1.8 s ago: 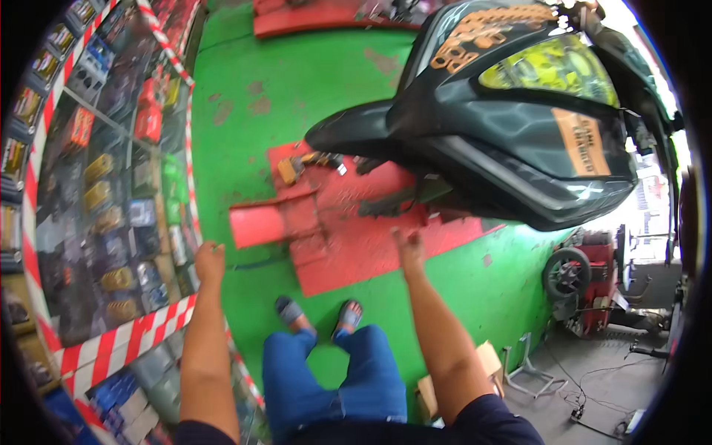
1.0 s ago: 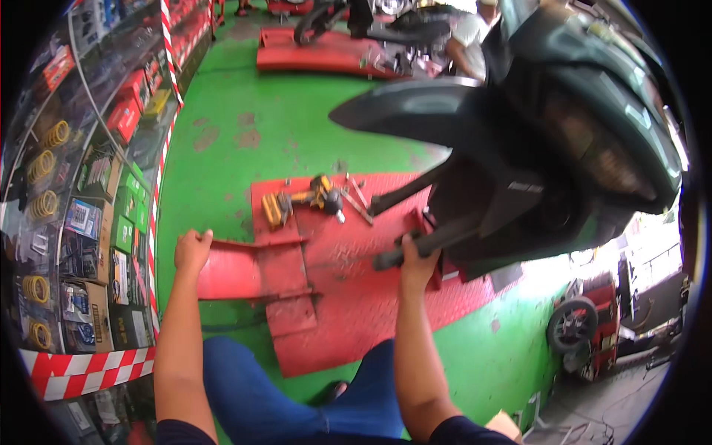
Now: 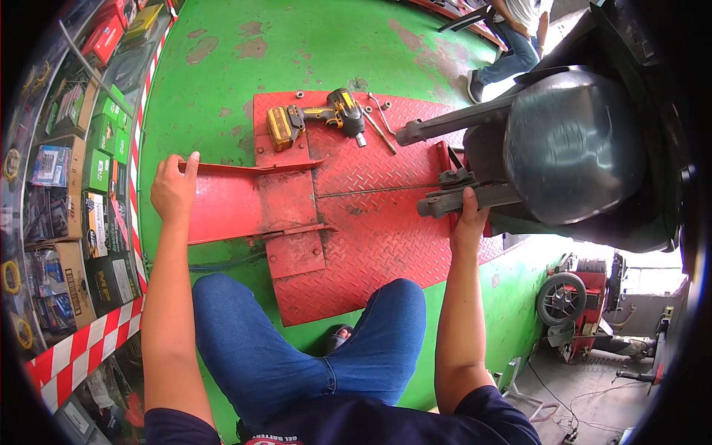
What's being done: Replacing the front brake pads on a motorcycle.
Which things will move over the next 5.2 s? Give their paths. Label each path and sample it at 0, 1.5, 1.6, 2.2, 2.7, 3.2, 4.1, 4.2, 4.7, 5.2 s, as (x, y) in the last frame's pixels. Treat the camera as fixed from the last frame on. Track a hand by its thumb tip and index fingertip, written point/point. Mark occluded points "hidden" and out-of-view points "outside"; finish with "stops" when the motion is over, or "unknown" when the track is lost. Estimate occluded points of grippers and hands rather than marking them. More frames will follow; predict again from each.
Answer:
black scooter front fork assembly: (478, 198) (491, 189) (490, 186) (489, 176) (493, 177) (489, 179) (490, 185) (483, 183) stops
right hand: (467, 188)/(485, 176) (456, 181)/(484, 174) (454, 180)/(484, 175) (453, 174)/(488, 186) (441, 194)/(494, 194) (440, 198)/(493, 198) (444, 194)/(497, 200) (445, 195)/(494, 200) (442, 203)/(491, 205) (440, 211)/(488, 204)

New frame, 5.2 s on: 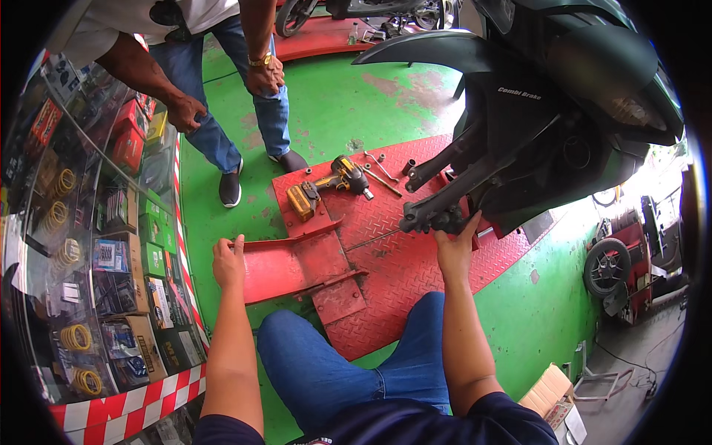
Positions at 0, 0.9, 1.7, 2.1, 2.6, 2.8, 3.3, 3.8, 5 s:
black scooter front fork assembly: (451, 195) (456, 195) (459, 190) (453, 200) (464, 205) (463, 211) (480, 195) (480, 195) hidden
small crumpled white rag: hidden hidden hidden hidden hidden hidden hidden (341, 415) (123, 160)
left hand: (241, 236)/(229, 245) (239, 236)/(228, 245) (240, 237)/(229, 246) (240, 237)/(229, 246) (241, 236)/(230, 246) (246, 237)/(233, 245) (292, 327)/(293, 334) (310, 393)/(324, 383) (122, 144)/(125, 143)
right hand: (438, 231)/(479, 210) (449, 246)/(479, 219) (422, 198)/(475, 198) (432, 212)/(452, 187) (447, 220)/(459, 193) (448, 219)/(457, 195) (453, 335)/(459, 300) (341, 432)/(321, 413) (214, 125)/(216, 130)

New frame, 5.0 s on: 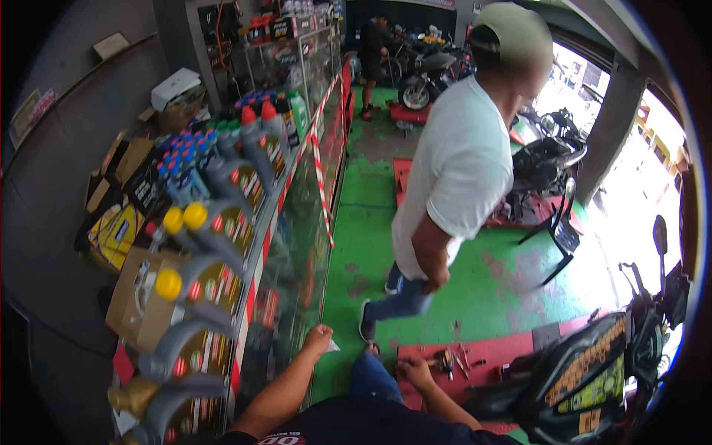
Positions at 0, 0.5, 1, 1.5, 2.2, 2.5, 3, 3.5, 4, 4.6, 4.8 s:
small crumpled white rag: (332, 346) (373, 276) (405, 209) (413, 154) (387, 112) (380, 106) (367, 83) (350, 69) (333, 75) hidden hidden
left hand: (331, 333)/(332, 332) (377, 261)/(377, 265) (410, 199)/(411, 210) (416, 148)/(417, 154) (389, 109)/(393, 112) (381, 103)/(384, 105) (367, 80)/(367, 84) (345, 65)/(346, 69) (333, 73)/(331, 75) stops
right hand: (400, 363)/(397, 360) (402, 274)/(400, 272) (412, 208)/(408, 205) (418, 151)/(418, 154) (392, 112)/(392, 113) (387, 104)/(388, 107) (388, 92)/(388, 94) (372, 86)/(372, 89) (356, 69)/(355, 70) (337, 59)/(336, 61) (336, 59)/(337, 62)

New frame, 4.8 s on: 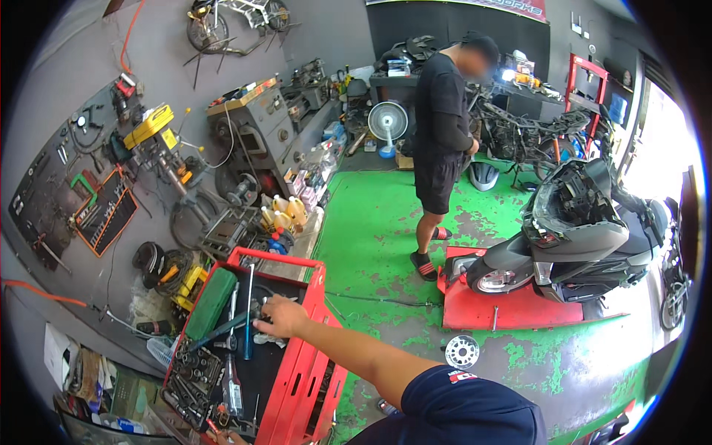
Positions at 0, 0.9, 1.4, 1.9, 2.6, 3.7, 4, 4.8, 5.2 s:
left hand: (232, 433)/(230, 434) (222, 435)/(210, 431) stops

